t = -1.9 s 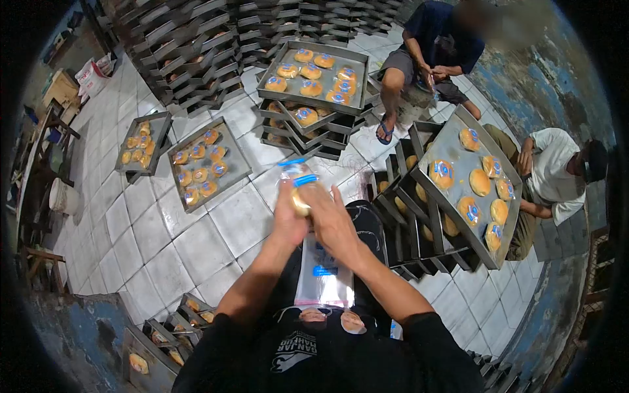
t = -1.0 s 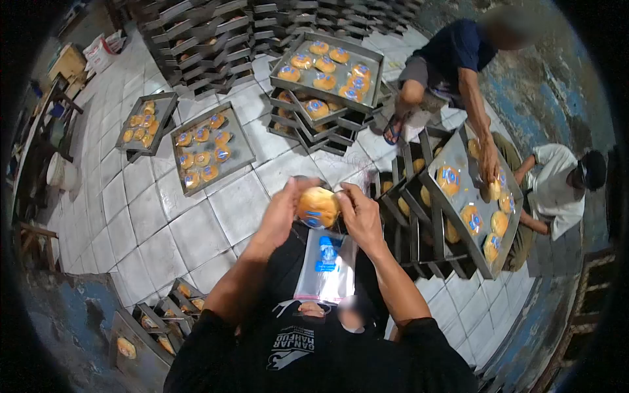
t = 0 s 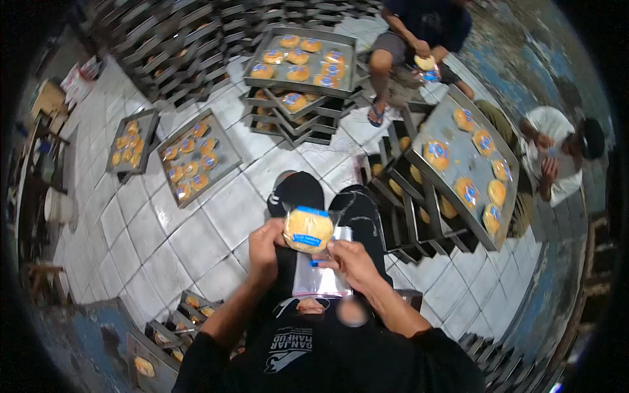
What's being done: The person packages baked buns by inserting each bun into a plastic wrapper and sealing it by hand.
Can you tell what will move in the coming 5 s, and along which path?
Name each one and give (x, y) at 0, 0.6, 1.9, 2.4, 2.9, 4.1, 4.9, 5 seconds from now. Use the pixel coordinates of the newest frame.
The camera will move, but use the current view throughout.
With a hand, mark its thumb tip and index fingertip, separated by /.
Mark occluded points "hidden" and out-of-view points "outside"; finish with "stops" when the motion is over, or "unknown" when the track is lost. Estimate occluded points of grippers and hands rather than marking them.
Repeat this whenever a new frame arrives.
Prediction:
round golden bun: (309, 229) (455, 124) stops
clear wrapper with blue label: (309, 230) (455, 122) stops
round golden bun: (448, 206) (448, 206) (448, 206) (448, 206) (453, 186) (307, 164) (279, 180) (305, 204)
clear wrapper with blue label: hidden (327, 255) (334, 215) (296, 170) (304, 160) (311, 164) (282, 183) (306, 202)
left hand: (279, 225)/(286, 235) (310, 253)/(324, 244) (321, 219)/(320, 228) (304, 187)/(309, 190) (299, 176)/(308, 181) (288, 161)/(310, 151) (255, 172)/(284, 166) (269, 183)/(297, 180)
right hand: (333, 241)/(324, 245) (355, 250)/(360, 230) (391, 220)/(387, 213) (466, 201)/(467, 206) (448, 190)/(461, 184) (319, 199)/(316, 178) (318, 234)/(322, 216) (313, 224)/(318, 204)

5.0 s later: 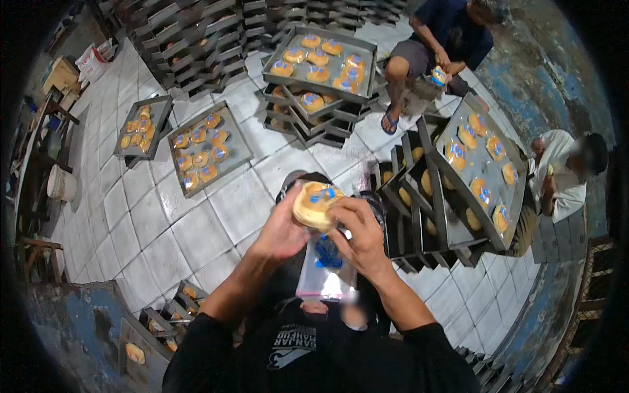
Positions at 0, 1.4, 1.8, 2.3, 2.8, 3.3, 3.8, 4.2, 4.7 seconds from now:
round golden bun: (317, 204) (455, 215) stops
clear wrapper with blue label: (318, 203) (455, 214) stops
round golden bun: hidden hidden hidden (454, 176) (454, 176) (449, 175) (457, 184) (352, 208) (329, 180)
clear wrapper with blue label: hidden hidden hidden (332, 262) (335, 260) (330, 199) (326, 182) (342, 168) (326, 172)
left hand: (287, 180)/(314, 180) (451, 264)/(468, 250) (468, 272)/(473, 262) (263, 198)/(265, 183) (319, 262)/(331, 254) (323, 209)/(327, 218) (320, 190)/(330, 195) (333, 156)/(336, 164) (316, 183)/(331, 175)
right hand: (328, 225)/(336, 206) (448, 241)/(469, 231) (377, 246)/(390, 231) (392, 244)/(394, 233) (361, 269)/(370, 248) (448, 160)/(452, 163) (452, 183)/(462, 175) (368, 223)/(370, 204) (332, 213)/(324, 190)

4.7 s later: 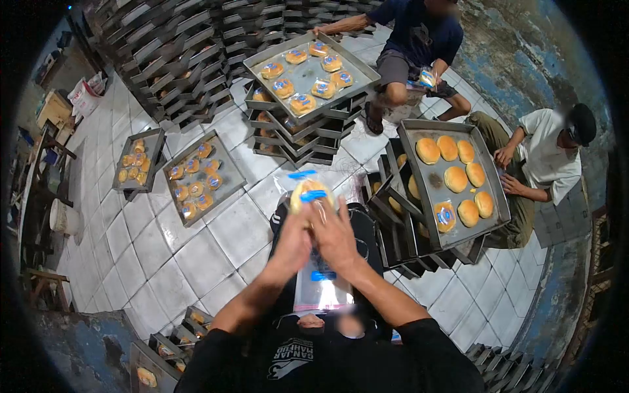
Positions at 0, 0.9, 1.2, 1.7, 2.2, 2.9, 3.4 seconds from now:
round golden bun: (311, 197) (303, 223) (311, 218) (302, 225) (436, 181) (436, 181) hidden
clear wrapper with blue label: (309, 191) (304, 224) (312, 222) (303, 225) (436, 180) (436, 180) hidden
round golden bun: (428, 150) (428, 150) (428, 150) (428, 150) (428, 150) (428, 150) (421, 134)
clear wrapper with blue label: hidden hidden hidden (324, 274) (324, 274) (300, 202) (291, 177)
left hand: (297, 201)/(312, 193) (272, 204)/(297, 202) (287, 198)/(297, 199) (274, 224)/(278, 233) (318, 252)/(319, 227) (299, 213)/(303, 218) (287, 187)/(297, 188)
right hand: (316, 229)/(305, 207) (313, 235)/(313, 219) (322, 201)/(321, 198) (321, 230)/(325, 244) (427, 210)/(446, 195) (434, 140)/(440, 150) (422, 138)/(423, 132)

